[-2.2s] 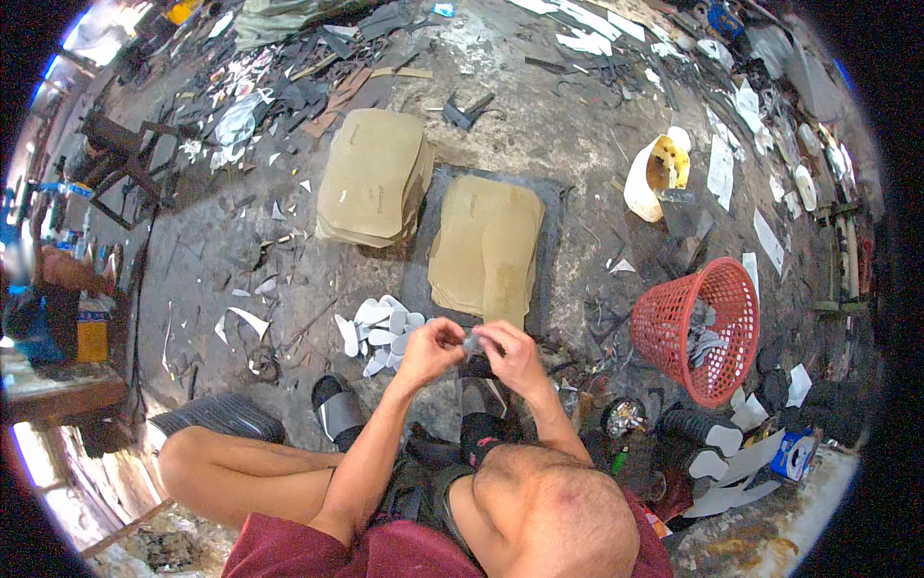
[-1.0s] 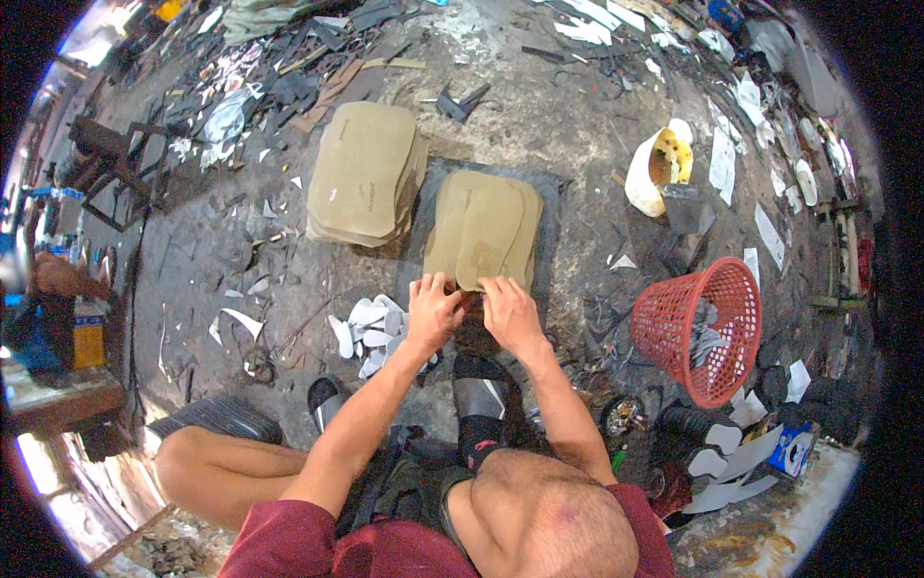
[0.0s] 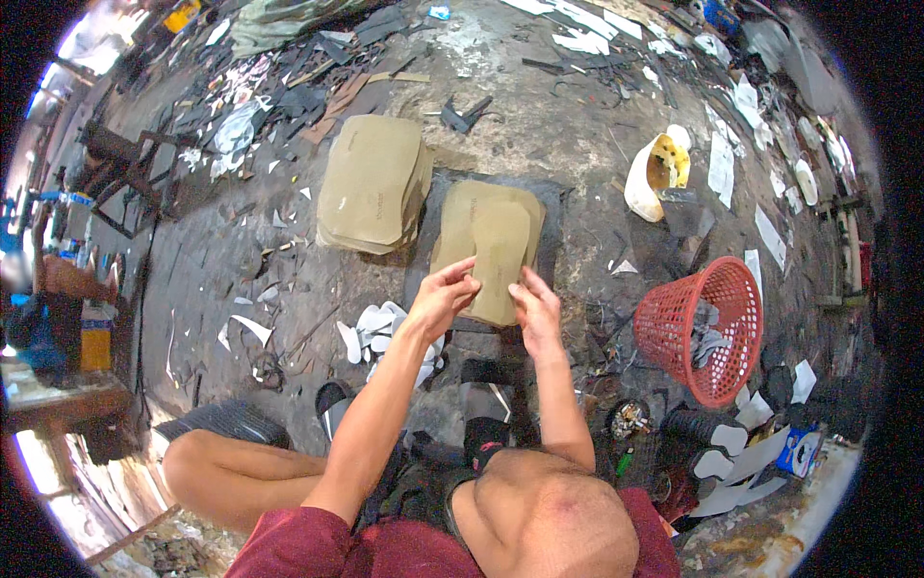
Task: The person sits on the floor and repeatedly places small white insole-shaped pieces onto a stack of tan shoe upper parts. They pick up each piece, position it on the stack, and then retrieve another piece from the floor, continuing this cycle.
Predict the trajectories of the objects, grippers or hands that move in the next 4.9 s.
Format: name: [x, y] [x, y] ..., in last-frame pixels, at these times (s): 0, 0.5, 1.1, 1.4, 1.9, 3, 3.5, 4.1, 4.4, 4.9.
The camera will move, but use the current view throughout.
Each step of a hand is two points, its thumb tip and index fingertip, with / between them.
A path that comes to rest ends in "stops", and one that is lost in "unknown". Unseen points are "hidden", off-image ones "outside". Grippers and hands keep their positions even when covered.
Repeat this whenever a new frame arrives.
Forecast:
tan shoe upper sheet: [484, 260] [489, 272] [369, 181] stops
tan shoe upper sheet: hidden [488, 223] [488, 223] [486, 237] [606, 111] [492, 251] [492, 251] [492, 251] [525, 203] [480, 236]
small white insole-shaped piece: hidden hidden hidden hidden hidden [421, 338] [445, 342] [399, 276] [487, 284] hidden
small white insole-shaped piece: hidden hidden hidden hidden hidden [448, 318] [444, 292] hidden hidden hidden
left hand: [474, 286]/[471, 260] [479, 285]/[473, 247] [360, 214]/[342, 197] [444, 299]/[441, 281] [486, 321]/[473, 299] [406, 341]/[400, 335] [438, 350]/[434, 343] [404, 295]/[395, 287] [483, 301]/[486, 288] [475, 312]/[479, 295]
right hand: [510, 289]/[513, 269] [501, 285]/[507, 266] [476, 314]/[481, 295] [476, 313]/[480, 296] [629, 128]/[631, 125] [456, 313]/[451, 309] [454, 330]/[455, 313] [445, 334]/[445, 308] [559, 268]/[561, 260] [500, 297]/[502, 281]

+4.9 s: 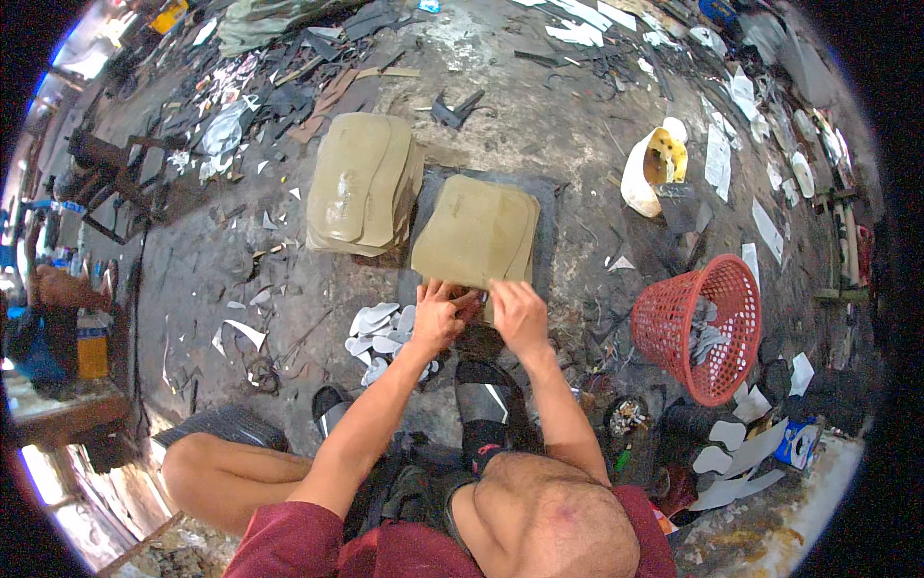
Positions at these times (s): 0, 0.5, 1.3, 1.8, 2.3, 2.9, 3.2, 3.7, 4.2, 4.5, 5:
tan shoe upper sheet: [474, 234] [473, 235] [478, 260] [468, 292] [483, 248] [483, 248] [483, 248] [474, 242] [479, 227] [472, 235] [472, 246]
small white insole-shaped piece: hidden hidden hidden hidden [385, 314] [372, 305] [447, 294] [466, 291] [483, 288] hidden hidden
left hand: [470, 311]/[474, 294] [475, 315]/[472, 300] [466, 309]/[443, 283] [455, 318]/[449, 288] [383, 328]/[377, 309] [374, 319]/[370, 311] [439, 310]/[436, 295] [469, 314]/[473, 296] [480, 307]/[482, 293] [483, 317]/[478, 306] [438, 293]/[418, 293]
right hand: [495, 296]/[497, 281] [488, 297]/[487, 284] [509, 291]/[510, 273] [520, 298]/[563, 253] [518, 265]/[553, 238] [449, 326]/[447, 308] [520, 300]/[521, 288] [492, 298]/[493, 287] [507, 285]/[509, 277] [493, 296]/[493, 282] [488, 318]/[485, 295]

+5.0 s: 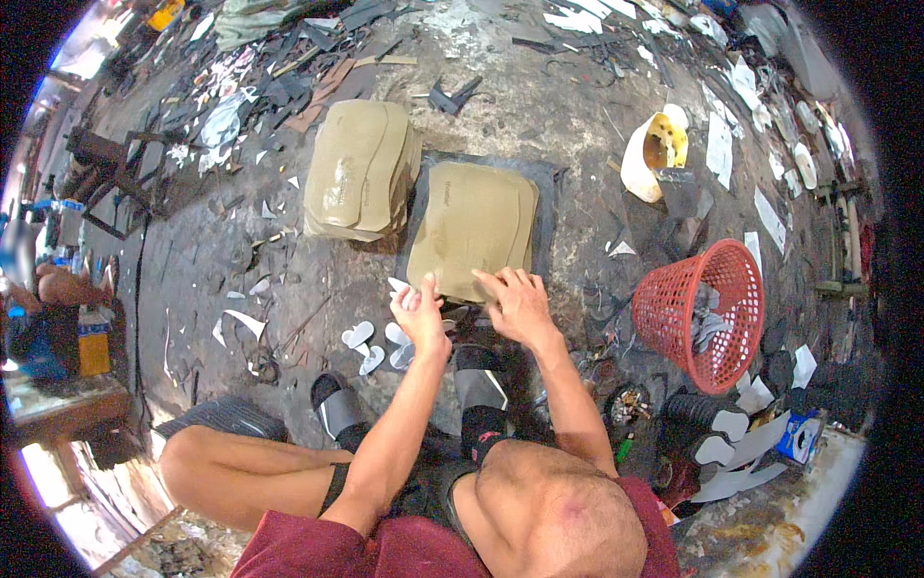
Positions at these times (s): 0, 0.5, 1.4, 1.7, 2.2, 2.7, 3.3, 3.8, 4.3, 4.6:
tan shoe upper sheet: [471, 231] [476, 261] [352, 163] stops
tan shoe upper sheet: hidden [488, 183] [488, 183] [480, 230] [515, 176] [491, 210] [483, 226] [483, 226] [505, 197] [476, 220]
small white insole-shaped piece: hidden hidden hidden hidden hidden [446, 318] [445, 329] [480, 280] [479, 268] hidden
left hand: [437, 278]/[417, 279] [465, 301]/[453, 280] [330, 195]/[322, 183] [388, 262]/[363, 241] [490, 312]/[482, 283] [439, 338]/[412, 299] [432, 326]/[431, 316] [470, 292]/[471, 279] [474, 283]/[479, 268] [467, 299]/[471, 278]
right hand: [487, 303]/[484, 280] [508, 271]/[505, 258] [485, 292]/[488, 277] [474, 299]/[478, 289] [575, 171]/[576, 167] [502, 241]/[501, 233] [455, 337]/[444, 322] [489, 305]/[494, 284] [538, 242]/[533, 237] [483, 285]/[485, 268]

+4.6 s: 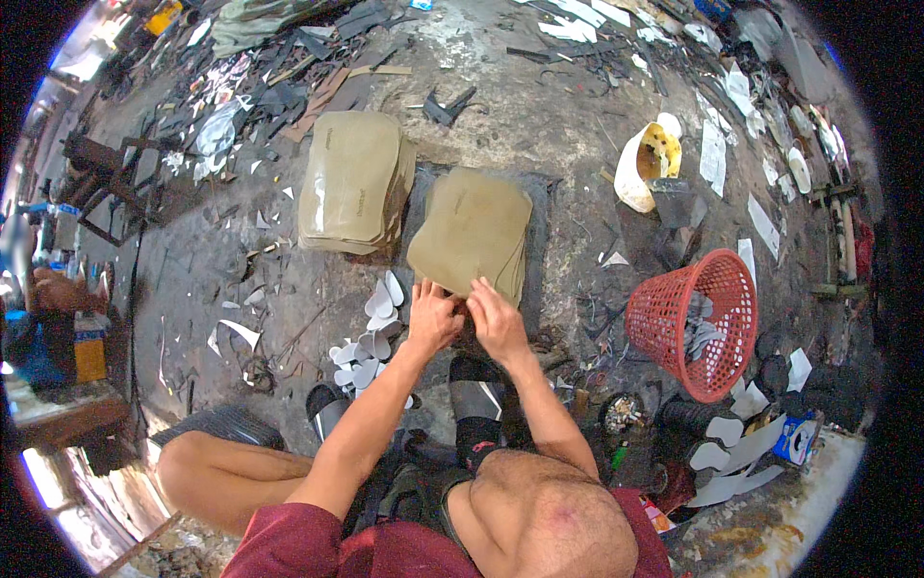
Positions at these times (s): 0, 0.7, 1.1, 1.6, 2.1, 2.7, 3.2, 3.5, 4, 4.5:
tan shoe upper sheet: [469, 233] [469, 235] [467, 240] [469, 242] [464, 275] [473, 310] [475, 248] [475, 248] [475, 248] [474, 201]
small white insole-shaped piece: hidden hidden hidden hidden hidden hidden [388, 293] [377, 305] [426, 291] [471, 277]
small white insole-shaped piece: hidden hidden hidden hidden hidden hidden [396, 287] [425, 290] [426, 344] hidden
left hand: [461, 310]/[465, 290] [463, 307]/[466, 293] [467, 315]/[457, 302] [453, 281]/[425, 263] [442, 310]/[434, 295] [388, 279]/[381, 252] [391, 314]/[382, 308] [371, 312]/[372, 310] [414, 304]/[415, 293] [466, 300]/[465, 285]
right hand: [477, 297]/[478, 280] [487, 299]/[486, 289] [485, 302]/[486, 294] [494, 280]/[506, 261] [489, 294]/[481, 282] [520, 296]/[520, 269] [435, 297]/[443, 270] [419, 307]/[423, 280] [510, 320]/[508, 299] [502, 272]/[501, 264]

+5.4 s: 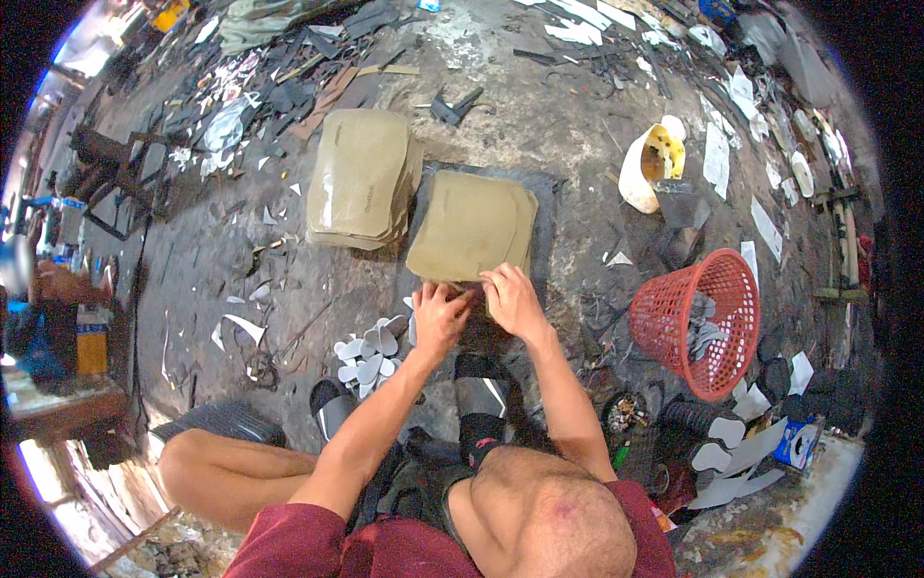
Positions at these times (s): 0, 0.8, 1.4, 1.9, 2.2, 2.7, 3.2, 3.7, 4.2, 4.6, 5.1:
tan shoe upper sheet: [469, 228] [476, 238] [463, 261] [353, 158] [358, 174] stops
tan shoe upper sheet: hidden hidden [479, 241] [479, 241] [479, 241] [501, 200] [548, 164] [478, 242] [478, 242] [486, 214] [470, 230]
small white insole-shaped piece: hidden hidden hidden hidden hidden hidden hidden [402, 309] [444, 313] [475, 277] [475, 281]
left hand: [471, 306]/[471, 295] [449, 286]/[433, 267] [446, 295]/[425, 268] [340, 198]/[326, 180] [339, 252]/[315, 247] [496, 323]/[484, 287] [465, 307]/[457, 277] [410, 319]/[394, 293] [446, 326]/[444, 323] [473, 299]/[470, 287] [471, 305]/[474, 289]
right hand: [486, 285]/[486, 277] [486, 290]/[497, 265] [504, 281]/[503, 261] [498, 286]/[498, 272] [476, 312]/[478, 297] [551, 179]/[553, 186] [577, 193]/[578, 193] [464, 318]/[466, 308] [482, 319]/[483, 299] [507, 277]/[507, 260] [500, 271]/[503, 264]

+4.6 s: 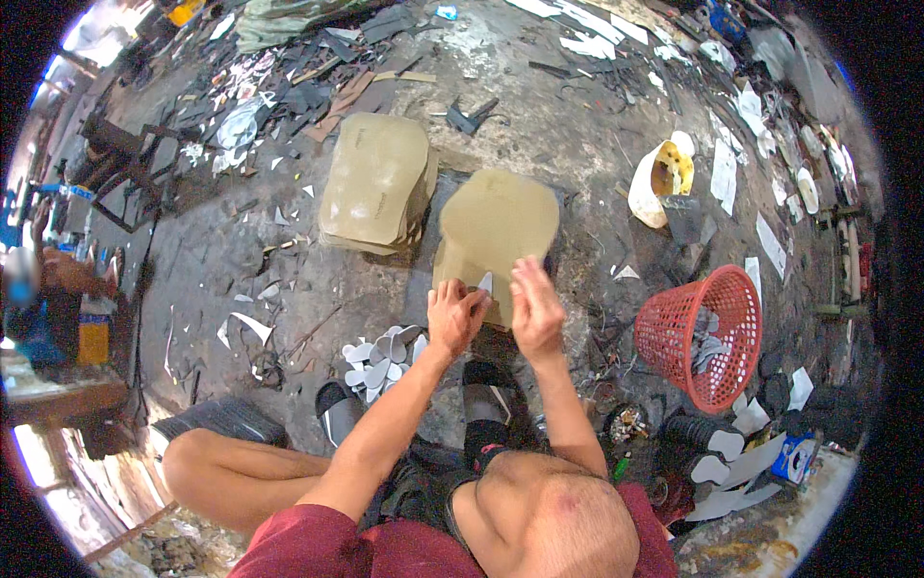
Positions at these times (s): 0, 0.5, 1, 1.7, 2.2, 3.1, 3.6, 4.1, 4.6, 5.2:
tan shoe upper sheet: [500, 224] [482, 239] [481, 238] [487, 251] [483, 282] [493, 253] [493, 253] [493, 253] [493, 253] [479, 247]
small white insole-shaped piece: hidden hidden hidden hidden hidden [420, 345] [452, 334] [443, 337] [447, 306] hidden
small white insole-shaped piece: hidden hidden hidden hidden hidden hidden [458, 325] [471, 322] [431, 380] [431, 380]
left hand: [482, 307]/[480, 295] [480, 313]/[484, 297] [487, 323]/[484, 309] [465, 289]/[435, 269] [456, 312]/[435, 290] [434, 374]/[430, 357] [438, 356]/[436, 346] [436, 354]/[433, 347] [452, 329]/[445, 317] [475, 320]/[476, 305]
right hand: [518, 287]/[519, 271] [510, 281]/[513, 274] [494, 292]/[497, 286] [504, 294]/[513, 273] [506, 302]/[512, 270] [512, 302]/[529, 281] [457, 326]/[454, 334] [471, 329]/[464, 333] [505, 305]/[510, 293] [489, 313]/[490, 302]

